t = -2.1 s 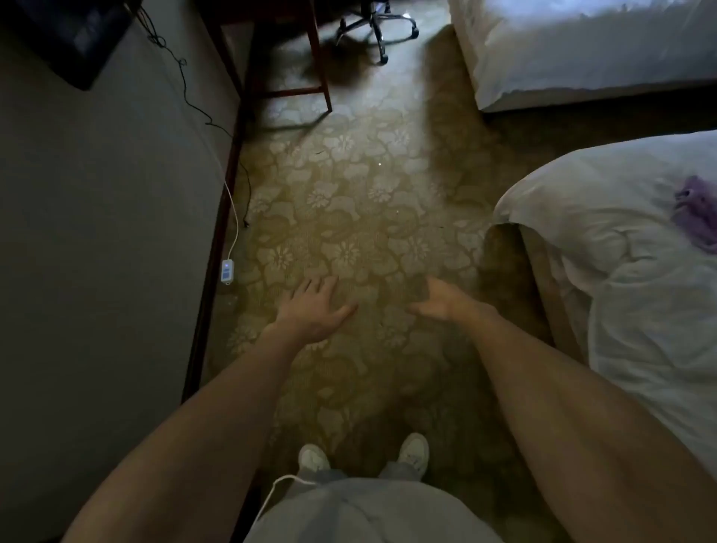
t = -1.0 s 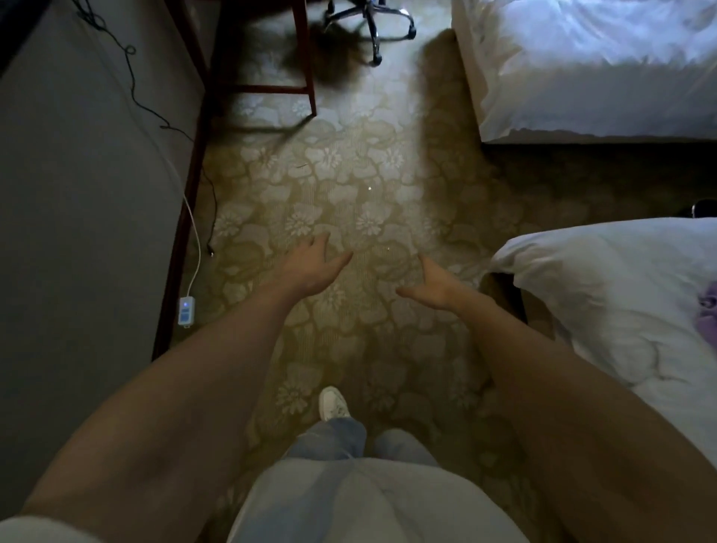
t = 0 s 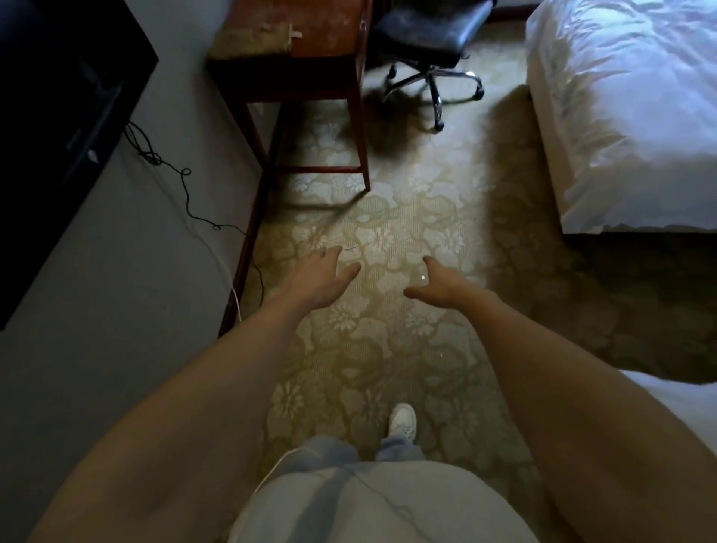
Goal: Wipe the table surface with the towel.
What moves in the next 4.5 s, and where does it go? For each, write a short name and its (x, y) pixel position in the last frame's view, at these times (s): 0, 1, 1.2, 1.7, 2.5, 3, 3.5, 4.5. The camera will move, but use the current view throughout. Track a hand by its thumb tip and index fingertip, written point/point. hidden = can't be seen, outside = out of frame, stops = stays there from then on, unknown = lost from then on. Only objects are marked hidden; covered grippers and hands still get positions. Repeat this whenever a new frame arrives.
brown towel: (251, 41) (251, 41) (251, 41) (251, 41) (251, 41) (251, 42) (249, 46) (261, 66)
left hand: (358, 264)/(338, 246) (312, 111)/(303, 118) (307, 102)/(297, 109) (298, 42)/(289, 48) (257, 6)/(251, 6) (228, 4)/(222, 5) (213, 2)/(207, 6) (251, 44)/(245, 31)
right hand: (402, 291)/(426, 256) (356, 135)/(372, 119) (349, 123)/(366, 111) (332, 55)/(340, 54) (302, 22)/(309, 22) (271, 12)/(281, 15) (262, 9)/(271, 9) (255, 47)/(258, 36)

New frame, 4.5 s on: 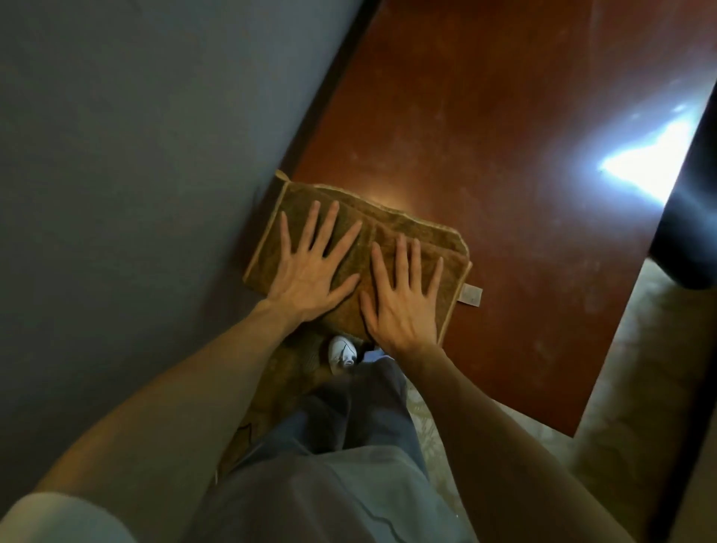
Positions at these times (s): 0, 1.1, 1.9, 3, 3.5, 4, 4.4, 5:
brown towel: (358, 263) (360, 269) (297, 247) (333, 246) (328, 250) (352, 265) (394, 297) (502, 354)
left hand: (357, 275)/(354, 222) (349, 278)/(353, 244) (220, 211)/(283, 209) (301, 239)/(303, 199) (330, 223)/(328, 190) (369, 246)/(362, 214) (425, 288)/(416, 252) (561, 358)/(540, 315)
right hand: (363, 289)/(380, 246) (435, 279)/(466, 258) (292, 194)/(287, 199) (347, 237)/(371, 198) (301, 253)/(323, 207) (337, 274)/(361, 231) (389, 310)/(415, 268) (514, 374)/(540, 334)

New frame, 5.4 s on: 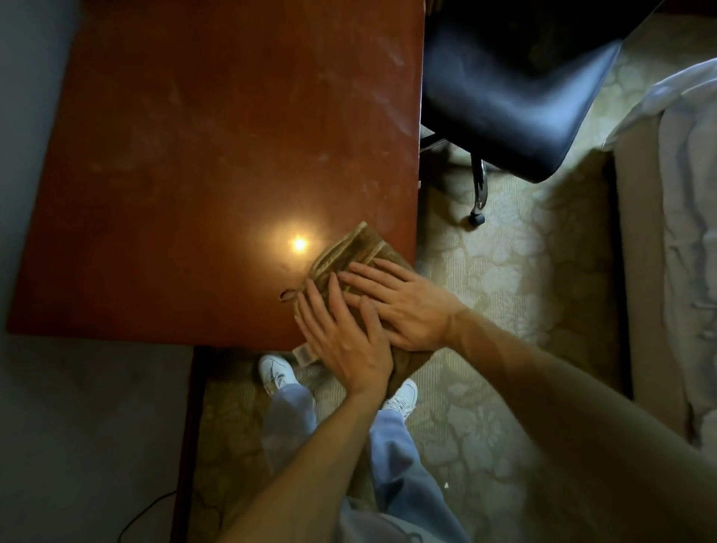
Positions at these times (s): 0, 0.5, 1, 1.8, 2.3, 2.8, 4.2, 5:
brown towel: (365, 310) (363, 305) (368, 311) (369, 223) (374, 142) (377, 88) (382, 88) (322, 277)
left hand: (359, 296)/(331, 279) (370, 298)/(375, 252) (367, 304)/(375, 254) (365, 213)/(370, 166) (369, 133)/(372, 85) (371, 78)/(376, 30) (377, 73)/(380, 35) (314, 274)/(316, 231)
right hand: (366, 321)/(344, 284) (368, 315)/(412, 282) (375, 317)/(401, 278) (376, 221)/(396, 181) (379, 139)/(395, 98) (383, 87)/(398, 43) (386, 85)/(403, 45) (326, 278)/(344, 235)

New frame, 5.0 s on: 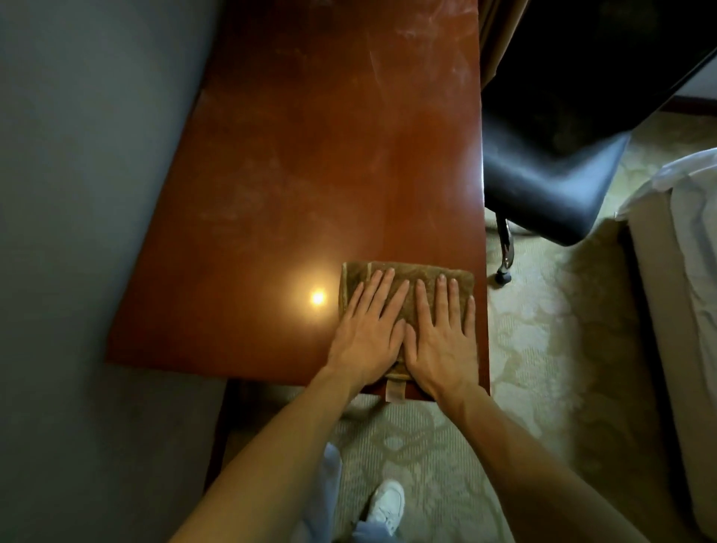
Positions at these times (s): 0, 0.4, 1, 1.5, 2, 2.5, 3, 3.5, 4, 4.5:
brown towel: (407, 321) (356, 367) (356, 306) (363, 215) (376, 146) (381, 120) (364, 186) (344, 265) (293, 320) (268, 326)
left hand: (403, 317)/(401, 278) (344, 375)/(341, 332) (347, 302)/(341, 266) (355, 213)/(357, 183) (369, 142)/(371, 116) (376, 115)/(378, 90) (358, 186)/(357, 156) (337, 270)/(335, 234) (281, 327)/(277, 287) (252, 330)/(247, 289)
right hand: (410, 322)/(426, 283) (354, 378)/(362, 328) (359, 308)/(363, 272) (366, 221)/(376, 190) (380, 152)/(390, 122) (386, 125)/(394, 98) (366, 191)/(373, 163) (345, 275)/(353, 239) (291, 335)/(302, 295) (264, 337)/(276, 290)

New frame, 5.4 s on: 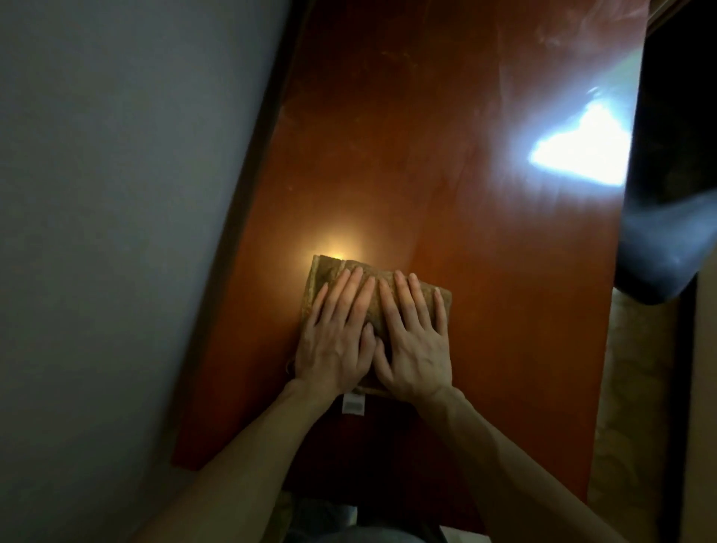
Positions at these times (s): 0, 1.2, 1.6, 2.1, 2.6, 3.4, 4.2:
brown towel: (374, 329) (411, 135) (405, 163) (367, 313) (306, 407) (280, 361) (303, 183)
left hand: (367, 322)/(366, 278) (405, 123)/(404, 84) (398, 158)/(395, 117) (359, 311)/(356, 266) (291, 406)/(283, 359) (258, 357)/(248, 317) (286, 175)/(284, 134)
right hand: (375, 333)/(387, 282) (414, 134)/(429, 91) (405, 167)/(416, 126) (368, 319)/(382, 275) (299, 412)/(306, 361) (272, 361)/(268, 313) (296, 185)/(305, 137)

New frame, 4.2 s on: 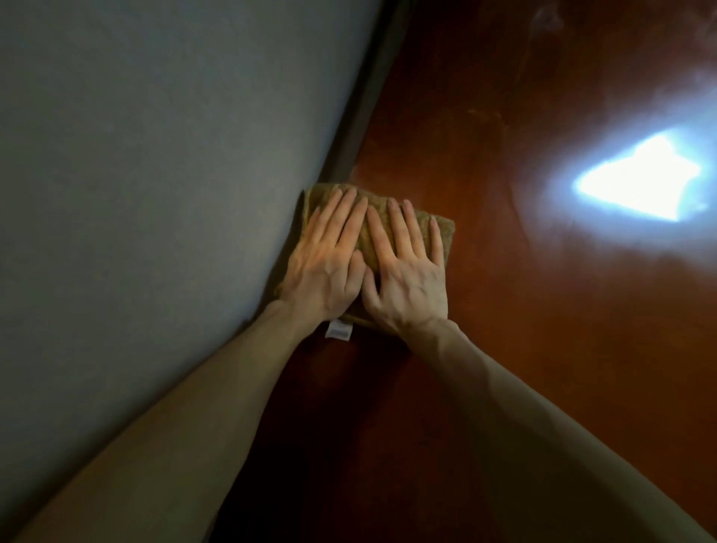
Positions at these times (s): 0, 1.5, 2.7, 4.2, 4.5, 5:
brown towel: (372, 257) (399, 223) outside (690, 469) (702, 477) (666, 401)
left hand: (354, 249)/(357, 201) (387, 219)/(373, 176) outside/(485, 529) (703, 473)/(668, 416) outside/(669, 418) (686, 411)/(657, 351)
right hand: (365, 260)/(380, 208) (396, 226)/(401, 180) outside (714, 485)/(700, 419) (693, 478)/(694, 414) (651, 407)/(690, 359)

